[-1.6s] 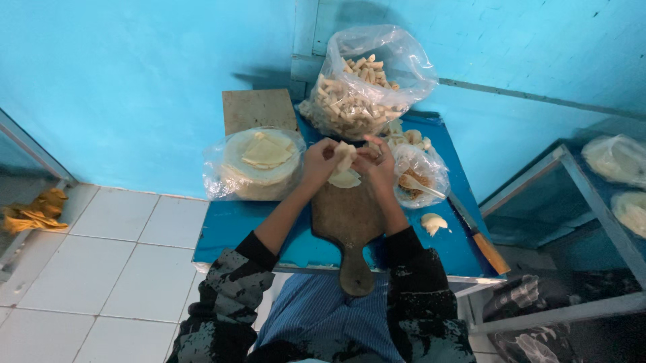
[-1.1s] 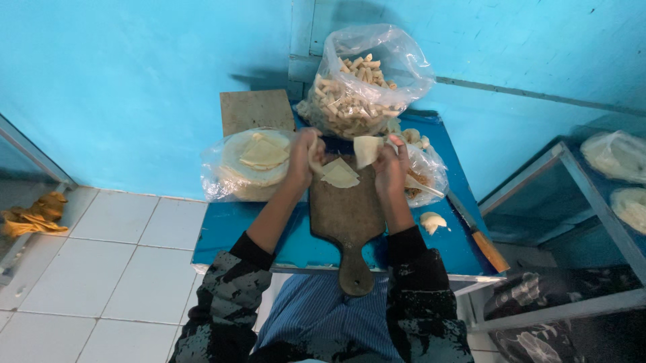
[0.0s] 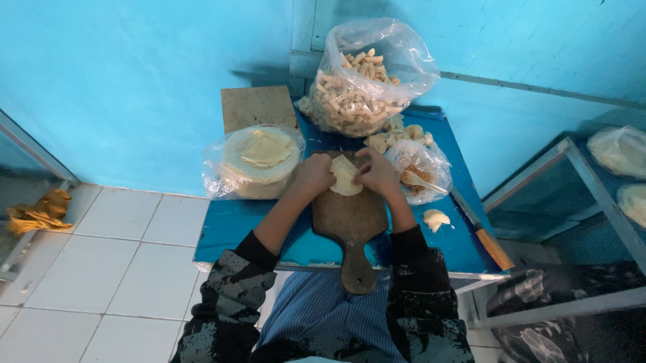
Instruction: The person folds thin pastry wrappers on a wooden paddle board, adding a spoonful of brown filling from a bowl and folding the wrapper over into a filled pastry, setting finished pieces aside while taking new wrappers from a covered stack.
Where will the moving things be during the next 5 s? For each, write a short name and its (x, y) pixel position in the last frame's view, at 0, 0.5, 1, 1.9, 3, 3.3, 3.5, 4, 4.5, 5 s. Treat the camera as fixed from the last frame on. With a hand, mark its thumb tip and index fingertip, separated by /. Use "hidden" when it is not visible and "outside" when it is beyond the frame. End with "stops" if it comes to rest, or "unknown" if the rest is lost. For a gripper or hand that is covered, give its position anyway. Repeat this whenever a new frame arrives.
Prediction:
thin pale pastry wrapper piece: (344, 171) (343, 166) (345, 172) (347, 165) (344, 158) (340, 159) (347, 163) stops
left hand: (332, 177)/(326, 170) (339, 171)/(337, 162) (348, 165)/(341, 166) (347, 159)/(338, 156) (343, 152)/(339, 153) (342, 150)/(338, 151) (350, 151)/(340, 150) stops
right hand: (355, 181)/(360, 155) (340, 176)/(346, 150) (353, 160)/(359, 140) (356, 159)/(363, 140) (358, 156)/(366, 138) (346, 162)/(355, 143) (357, 153)/(366, 137) (361, 153)/(373, 136) (359, 154)/(371, 134) (354, 157)/(361, 136)

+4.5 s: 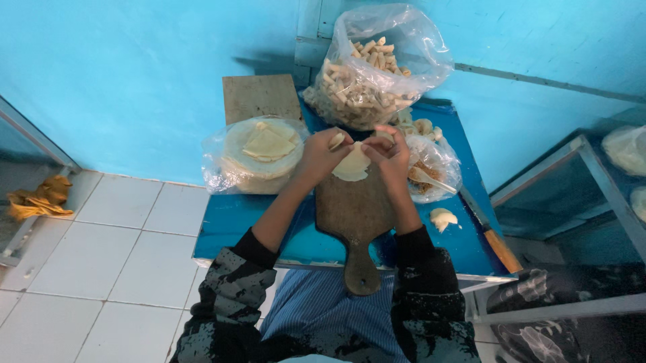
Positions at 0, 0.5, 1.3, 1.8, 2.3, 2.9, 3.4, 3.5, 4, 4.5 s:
thin pale pastry wrapper piece: (336, 140) (336, 140) (337, 140) (332, 137) (335, 140) (334, 142) (335, 141) (331, 138) (316, 128) hidden
left hand: (353, 146)/(348, 141) (354, 144)/(348, 144) (349, 145)/(348, 144) (347, 142)/(341, 145) (349, 144)/(343, 144) (350, 148)/(343, 145) (347, 142)/(344, 139) (344, 139)/(341, 137) (329, 126)/(330, 124) (341, 170)/(339, 158)
right hand: (364, 148)/(377, 128) (359, 150)/(367, 129) (366, 147)/(377, 129) (362, 148)/(375, 129) (358, 148)/(371, 129) (356, 151)/(366, 131) (361, 148)/(370, 130) (362, 148)/(373, 130) (373, 145)/(382, 127) (357, 168)/(360, 144)

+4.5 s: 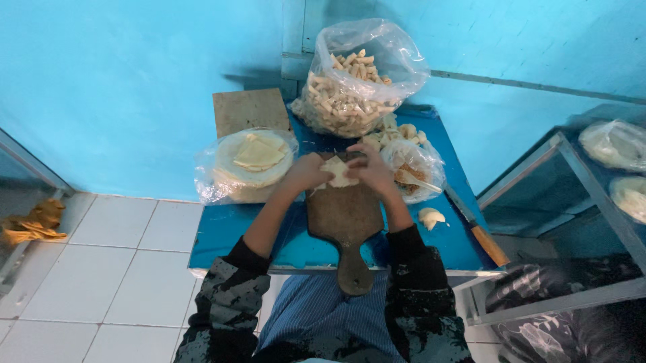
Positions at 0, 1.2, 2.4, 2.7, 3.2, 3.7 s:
left hand: (332, 177)/(330, 166) (329, 169)/(322, 158) (338, 171)/(330, 168) (340, 175)/(334, 159) (324, 180)/(328, 169) (324, 192)/(327, 183)
right hand: (347, 175)/(350, 152) (354, 164)/(357, 142) (352, 167)/(351, 136) (346, 168)/(344, 141) (359, 179)/(345, 167) (353, 203)/(339, 187)

